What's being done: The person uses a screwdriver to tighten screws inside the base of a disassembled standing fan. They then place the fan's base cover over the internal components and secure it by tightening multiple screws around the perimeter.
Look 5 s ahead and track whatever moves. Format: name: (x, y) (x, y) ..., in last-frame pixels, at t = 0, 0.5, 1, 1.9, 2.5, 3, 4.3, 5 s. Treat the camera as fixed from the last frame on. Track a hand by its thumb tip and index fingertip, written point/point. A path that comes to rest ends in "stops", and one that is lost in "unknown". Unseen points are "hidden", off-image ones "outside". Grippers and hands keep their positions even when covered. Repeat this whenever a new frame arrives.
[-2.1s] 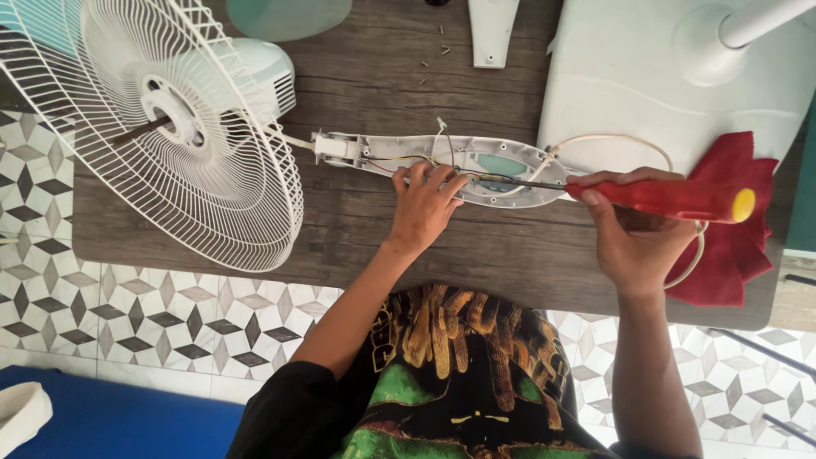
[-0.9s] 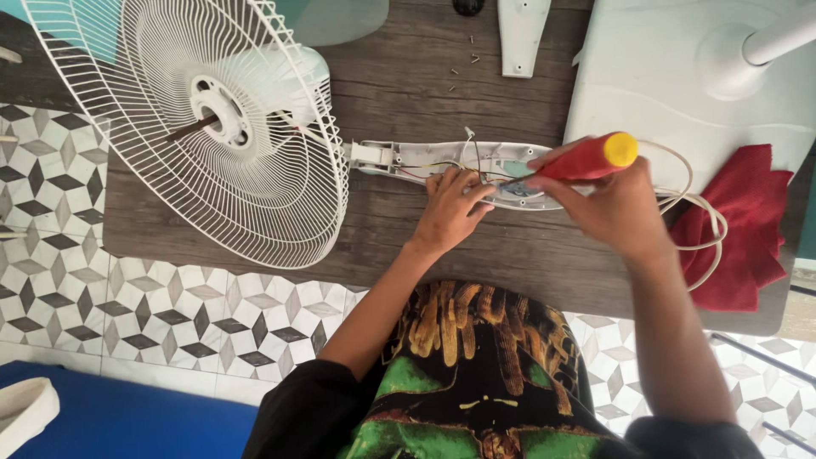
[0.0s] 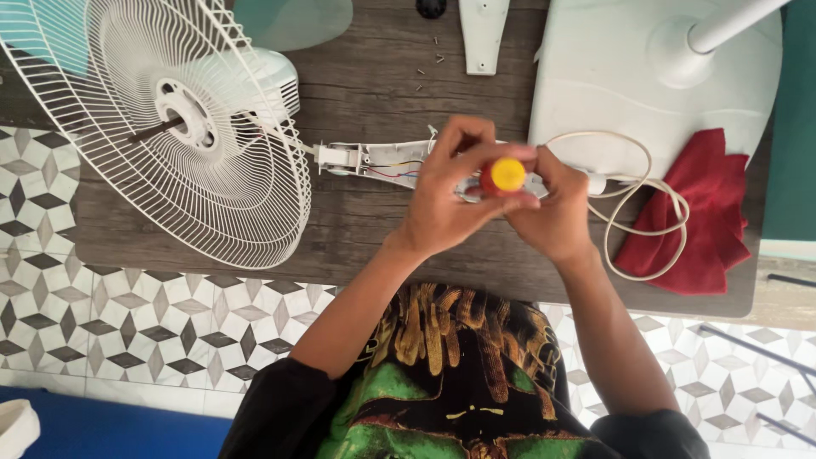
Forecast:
red screwdriver with yellow cap: (501, 177) (520, 170) (511, 178) (511, 187) (510, 198) (555, 161) (528, 150) (531, 139)
left hand: (533, 219)/(532, 149) (539, 202)/(534, 144) (539, 211)/(528, 152) (521, 215)/(533, 164) (521, 233)/(537, 178) (465, 202)/(475, 171) (456, 198)/(465, 181) (456, 194)/(465, 182)
right hand: (493, 186)/(505, 158) (488, 185)/(517, 154) (500, 199)/(514, 162) (500, 212)/(505, 163) (502, 209)/(498, 180) (525, 172)/(572, 108) (513, 152)/(550, 108) (532, 149)/(558, 105)

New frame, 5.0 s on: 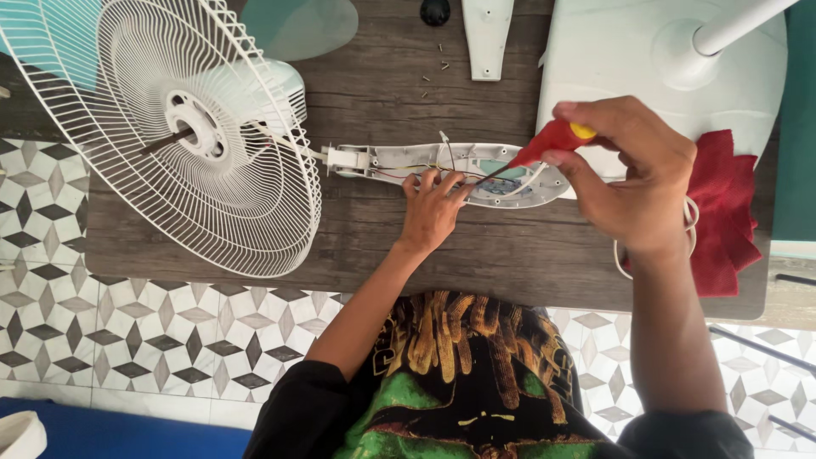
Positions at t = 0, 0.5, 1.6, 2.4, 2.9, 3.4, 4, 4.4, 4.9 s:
red screwdriver with yellow cap: (542, 145) (582, 154) (531, 205) (550, 182) (523, 171) (514, 162) (528, 158) (520, 185) (531, 176)
right hand: (542, 154)/(567, 112) (586, 141)/(640, 115) (532, 223)/(506, 182) (547, 170)/(585, 170) (557, 98)/(534, 116) (480, 144)/(493, 175) (506, 123)/(515, 158) (484, 216)/(504, 217) (508, 186)/(508, 190)

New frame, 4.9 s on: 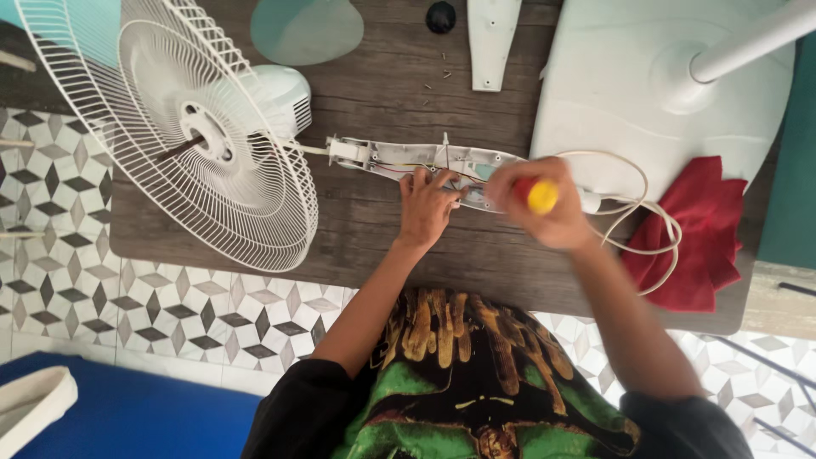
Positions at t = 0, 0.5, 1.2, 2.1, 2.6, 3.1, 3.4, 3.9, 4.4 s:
red screwdriver with yellow cap: (523, 191) (511, 193) (516, 216) (538, 203) (502, 175) (517, 180) (536, 172) (535, 185) (627, 228)
left hand: (455, 200)/(466, 192) (455, 208)/(465, 198) (456, 207)/(462, 196) (455, 206)/(463, 196) (455, 208)/(460, 200) (453, 208)/(462, 197) (452, 208)/(461, 198) (453, 209)/(459, 200) (473, 226)/(461, 200)
right hand: (500, 198)/(499, 203) (478, 201)/(492, 209) (490, 199)/(538, 211) (532, 234)/(520, 201) (486, 205)/(498, 153) (495, 175)/(525, 171) (523, 187)/(543, 150) (505, 186)/(546, 179) (632, 232)/(682, 213)

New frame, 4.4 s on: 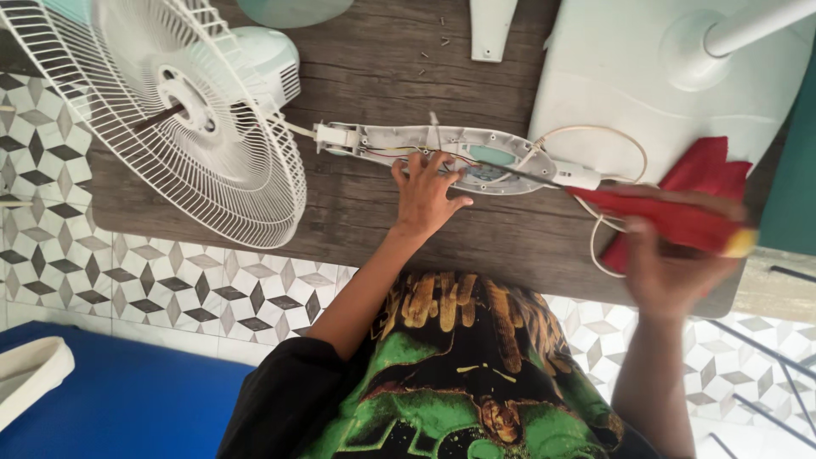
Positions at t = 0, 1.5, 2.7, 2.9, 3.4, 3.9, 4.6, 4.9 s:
red screwdriver with yellow cap: (625, 205) (630, 207) (619, 180) (607, 185) (611, 180) (594, 171) (610, 185) (611, 191)
left hand: (471, 206)/(459, 180) (490, 202)/(497, 179) stops
right hand: (630, 210)/(682, 190) (626, 209)/(668, 195) (613, 198)/(626, 162) (589, 186)/(626, 160) (597, 189)/(619, 159) (584, 198)/(606, 154) (597, 197)/(615, 163) (588, 179)/(624, 179)

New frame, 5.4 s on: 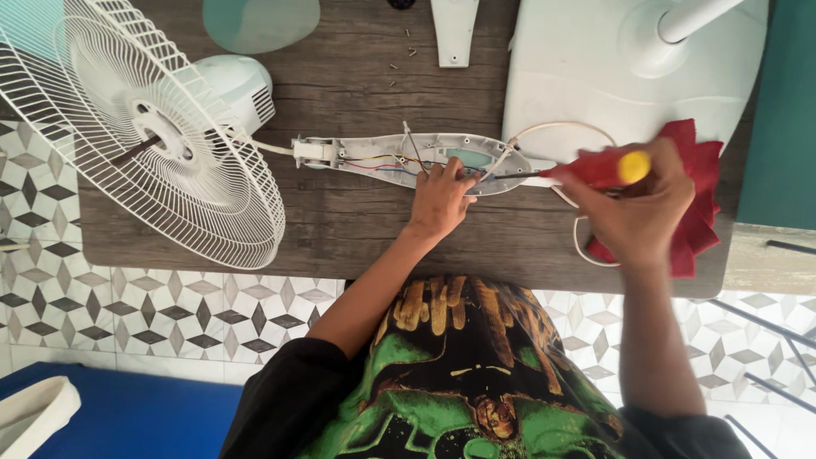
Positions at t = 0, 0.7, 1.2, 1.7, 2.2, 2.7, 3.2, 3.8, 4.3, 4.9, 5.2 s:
red screwdriver with yellow cap: (580, 171) (586, 158) (559, 170) (565, 177) (561, 187) (558, 185) (591, 169) (504, 180) (499, 180) (506, 189) (510, 187)
left hand: (469, 199)/(475, 176) (470, 200)/(473, 177) (469, 202)/(473, 178) (468, 203)/(473, 179) (468, 203)/(473, 179) (469, 203)/(473, 179) (444, 200)/(462, 174) (427, 202)/(432, 175) (434, 201)/(433, 175) stops
right hand: (565, 170)/(603, 153) (563, 150)/(608, 145) (544, 178)/(568, 151) (564, 197)/(562, 154) (543, 196)/(580, 167) (540, 191)/(569, 165) (562, 159)/(624, 161) (486, 181)/(507, 158) (483, 185)/(501, 159) (490, 193)/(507, 172) (495, 191)/(515, 169)

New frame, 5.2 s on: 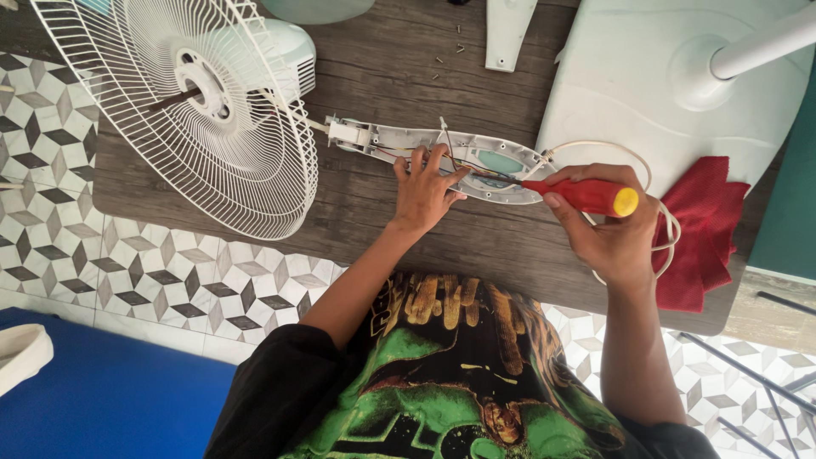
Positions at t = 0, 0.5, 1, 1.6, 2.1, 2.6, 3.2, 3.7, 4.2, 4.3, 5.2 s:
red screwdriver with yellow cap: (569, 193) (557, 200) (537, 182) (513, 165) (521, 156) (531, 168) (513, 169) (514, 155) (514, 167) (514, 163) (504, 160)
left hand: (462, 200)/(466, 175) (463, 200)/(466, 174) (466, 210)/(461, 181) (548, 192)/(526, 152) (586, 206)/(566, 165) (580, 210)/(565, 165) (518, 198)/(543, 158) (535, 184)/(541, 133) (533, 208)/(553, 157) (533, 198)/(549, 147) (514, 187)/(519, 138)
right hand: (551, 195)/(578, 175) (534, 212)/(558, 186) (504, 177)/(550, 173) (508, 195)/(524, 145) (499, 181)/(517, 158) (511, 194)/(511, 177) (497, 188)/(507, 161) (508, 170)/(516, 148) (486, 182)/(501, 151) (487, 178)/(502, 152) (499, 186)/(494, 157)

